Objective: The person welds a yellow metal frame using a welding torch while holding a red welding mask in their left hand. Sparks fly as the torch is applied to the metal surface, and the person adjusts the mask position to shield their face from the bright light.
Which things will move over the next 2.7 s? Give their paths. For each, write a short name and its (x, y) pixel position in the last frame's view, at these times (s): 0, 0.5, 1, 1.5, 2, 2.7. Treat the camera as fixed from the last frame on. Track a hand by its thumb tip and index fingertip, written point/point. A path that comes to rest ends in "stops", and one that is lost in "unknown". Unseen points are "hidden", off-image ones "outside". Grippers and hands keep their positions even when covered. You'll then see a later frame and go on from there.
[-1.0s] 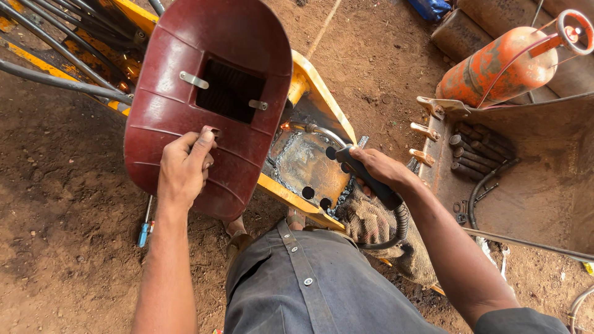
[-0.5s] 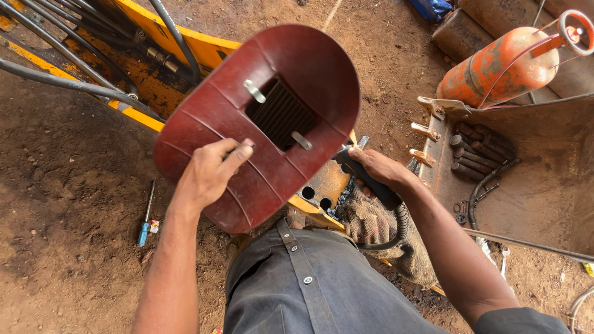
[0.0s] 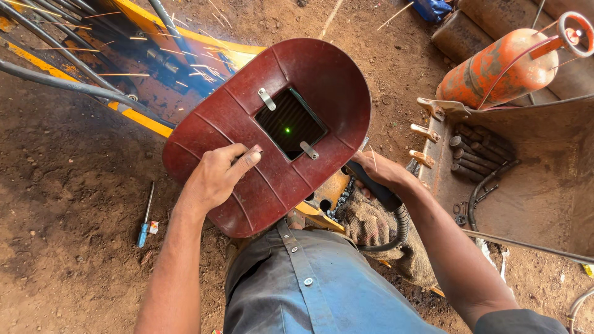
red welding mask: (267, 135) (242, 117) (210, 106) (262, 128) (260, 130) (207, 105)
left hand: (258, 153)/(248, 162) (236, 138)/(231, 160) (209, 129)/(216, 151) (252, 147)/(241, 168) (251, 149)/(238, 169) (206, 129)/(214, 149)

